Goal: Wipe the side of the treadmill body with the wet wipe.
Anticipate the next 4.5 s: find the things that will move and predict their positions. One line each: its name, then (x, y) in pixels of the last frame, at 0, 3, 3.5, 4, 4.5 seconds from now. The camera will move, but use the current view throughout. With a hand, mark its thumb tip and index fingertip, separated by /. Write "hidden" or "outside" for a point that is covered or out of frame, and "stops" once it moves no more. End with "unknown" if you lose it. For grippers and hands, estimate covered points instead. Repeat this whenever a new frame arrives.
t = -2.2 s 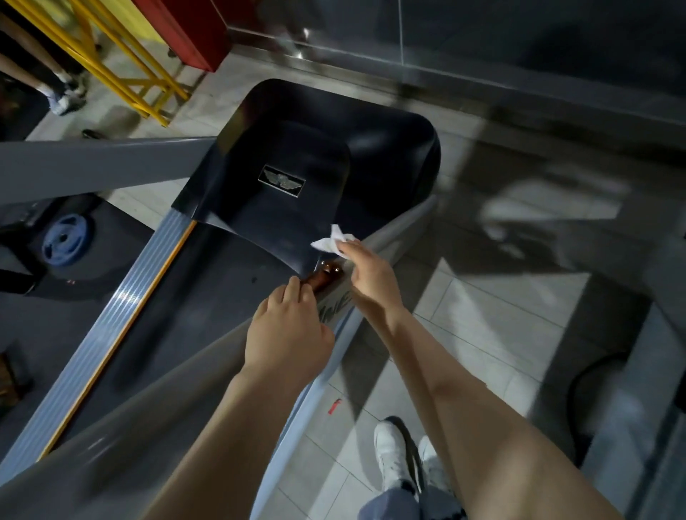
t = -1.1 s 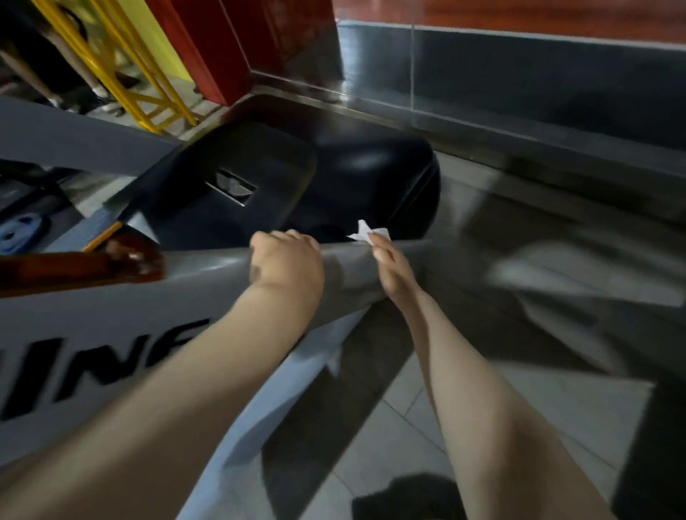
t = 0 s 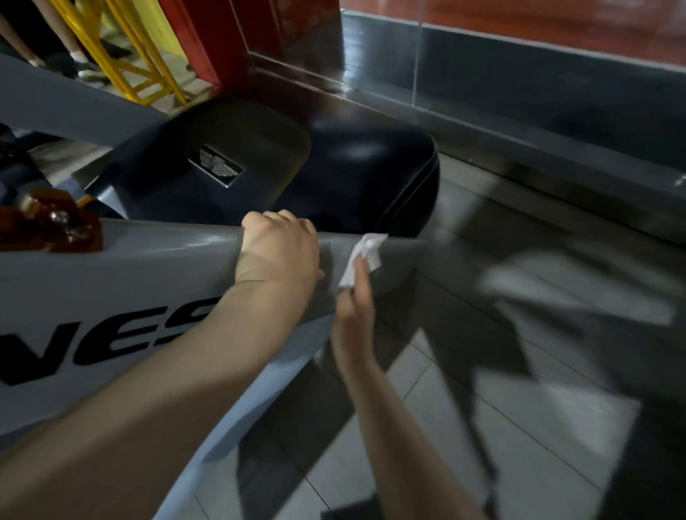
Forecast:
white wet wipe: (363, 257) (361, 258) (334, 263) (299, 270) (220, 308)
left hand: (319, 260)/(287, 220) (342, 282)/(337, 266) (283, 313)/(290, 271) (150, 382)/(151, 302) outside
right hand: (343, 290)/(355, 255) (328, 291)/(345, 269) unknown

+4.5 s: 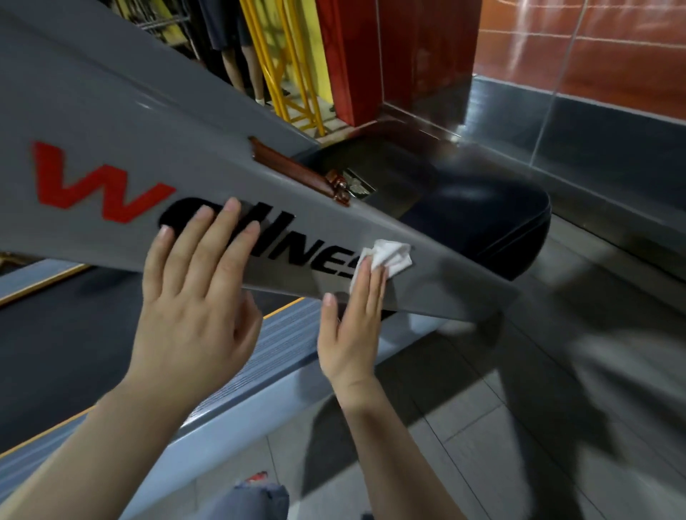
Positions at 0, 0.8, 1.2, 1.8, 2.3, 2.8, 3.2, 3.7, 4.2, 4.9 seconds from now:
white wet wipe: (382, 263) (72, 131) (51, 149) (101, 126) outside outside hidden hidden hidden hidden
left hand: (240, 286)/(242, 219) outside outside outside unknown
right hand: (330, 289)/(366, 254) (84, 244)/(58, 161) (75, 263)/(26, 177) (94, 245)/(57, 152) outside outside unknown

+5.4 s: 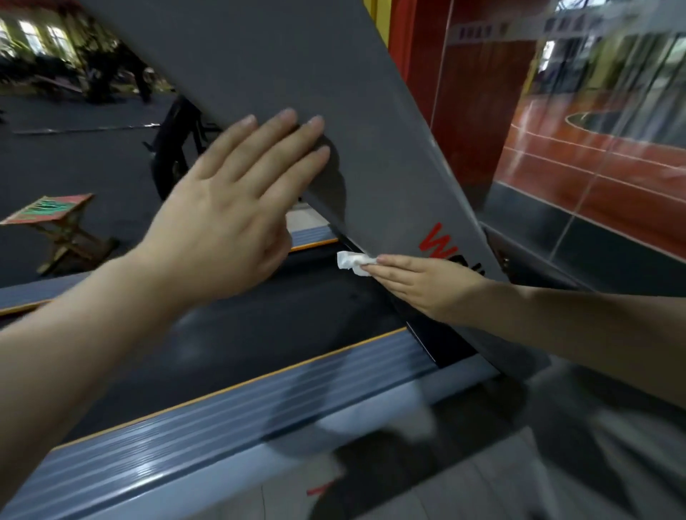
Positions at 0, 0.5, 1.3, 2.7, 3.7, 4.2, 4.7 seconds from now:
white wet wipe: (355, 262) (408, 301) (446, 326) (507, 372) (511, 376) (521, 381) (521, 370)
left hand: (277, 206)/(314, 134) (411, 274)/(440, 230) (462, 303)/(498, 257) (481, 326)/(509, 314) (509, 353)/(533, 334) (516, 371)/(530, 349) (522, 368)/(533, 346)
right hand: (404, 288)/(370, 268) (438, 331)/(412, 310) (459, 327)/(450, 318) (531, 370)/(520, 360) (528, 372)/(520, 363) (530, 376)/(525, 373) (528, 368)/(520, 363)

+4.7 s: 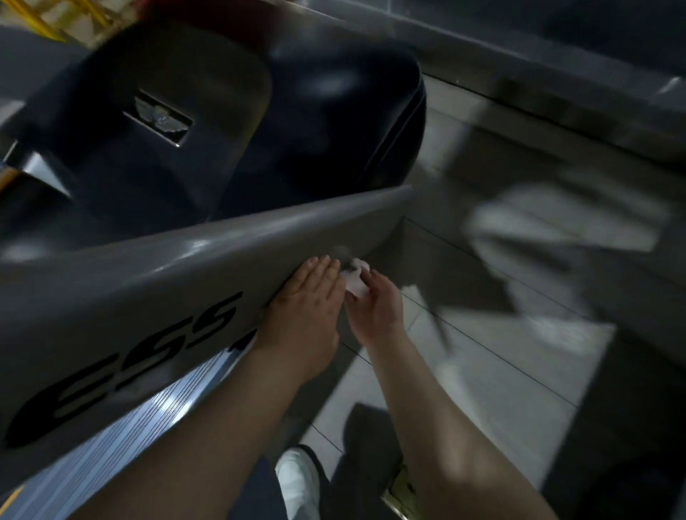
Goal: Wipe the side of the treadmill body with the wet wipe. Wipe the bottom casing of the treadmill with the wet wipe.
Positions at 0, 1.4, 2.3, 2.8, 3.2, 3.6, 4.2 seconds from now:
white wet wipe: (356, 278) (457, 114) (201, 151) (235, 217) (184, 287) (220, 266) (301, 184)
left hand: (338, 311)/(347, 257) (401, 107)/(393, 121) (207, 208)/(193, 234) (230, 191)/(205, 237) (266, 230)/(247, 251) (273, 223)/(246, 253) (316, 171)/(307, 203)
right hand: (362, 273)/(353, 266) (509, 90)/(484, 107) (210, 151)/(177, 162) (275, 207)/(250, 224) (209, 293)/(170, 305) (250, 251)/(224, 274) (324, 173)/(294, 191)

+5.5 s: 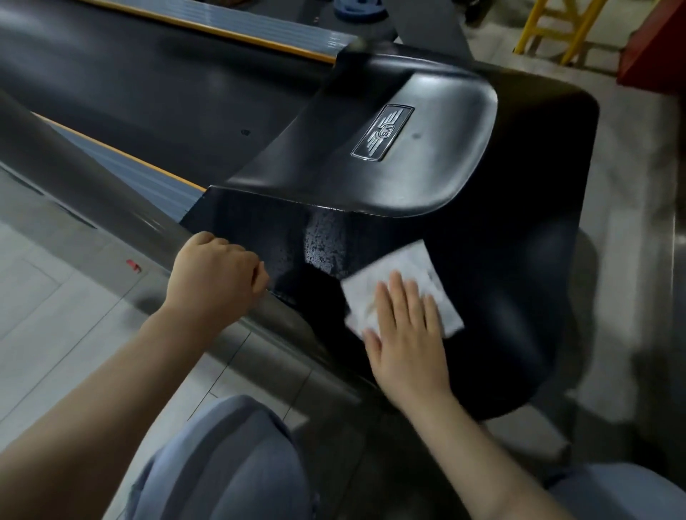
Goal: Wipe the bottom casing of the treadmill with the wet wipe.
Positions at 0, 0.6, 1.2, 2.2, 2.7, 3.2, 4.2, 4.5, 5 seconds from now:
white wet wipe: (400, 294) (448, 342) (487, 339) (541, 321) (522, 234) (473, 180) (474, 220) (348, 194) (298, 176)
left hand: (255, 254)/(238, 281) (259, 256)/(235, 287) (386, 315)/(387, 270) (399, 310)/(399, 273) (398, 304)/(396, 265) (399, 288)/(390, 252) (280, 214)/(247, 208) stops
right hand: (375, 332)/(392, 286) (406, 370)/(440, 328) (442, 347)/(484, 322) (508, 317)/(548, 302) (493, 237)/(518, 215) (451, 187)/(461, 161) (465, 217)/(452, 199) (336, 204)/(326, 188) (286, 190)/(277, 180)

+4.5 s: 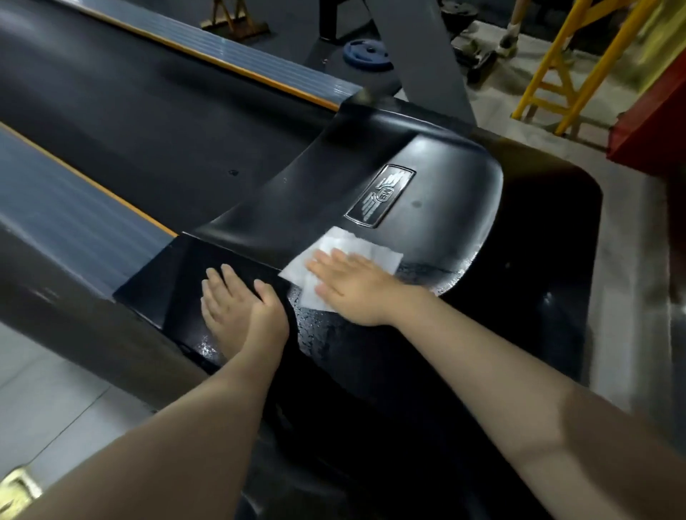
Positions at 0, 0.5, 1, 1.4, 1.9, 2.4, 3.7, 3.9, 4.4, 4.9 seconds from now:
white wet wipe: (337, 266) (283, 235) (321, 213) (307, 199) (403, 222) (311, 192) (557, 274) (578, 316) (536, 263) (581, 409)
left hand: (253, 284)/(220, 270) (254, 284)/(220, 267) (254, 286)/(220, 266) (253, 283)/(221, 266) (253, 287)/(221, 269) (254, 286)/(219, 264) (479, 291)/(468, 255) (477, 294)/(464, 256) (470, 300)/(463, 259) (474, 314)/(469, 268)
right hand: (321, 279)/(312, 255) (266, 251)/(258, 235) (300, 233)/(300, 208) (281, 211)/(288, 190) (378, 238)/(389, 214) (290, 206)/(295, 186) (537, 269)/(557, 255) (561, 319)/(581, 315) (513, 260)/(537, 244) (583, 429)/(565, 396)

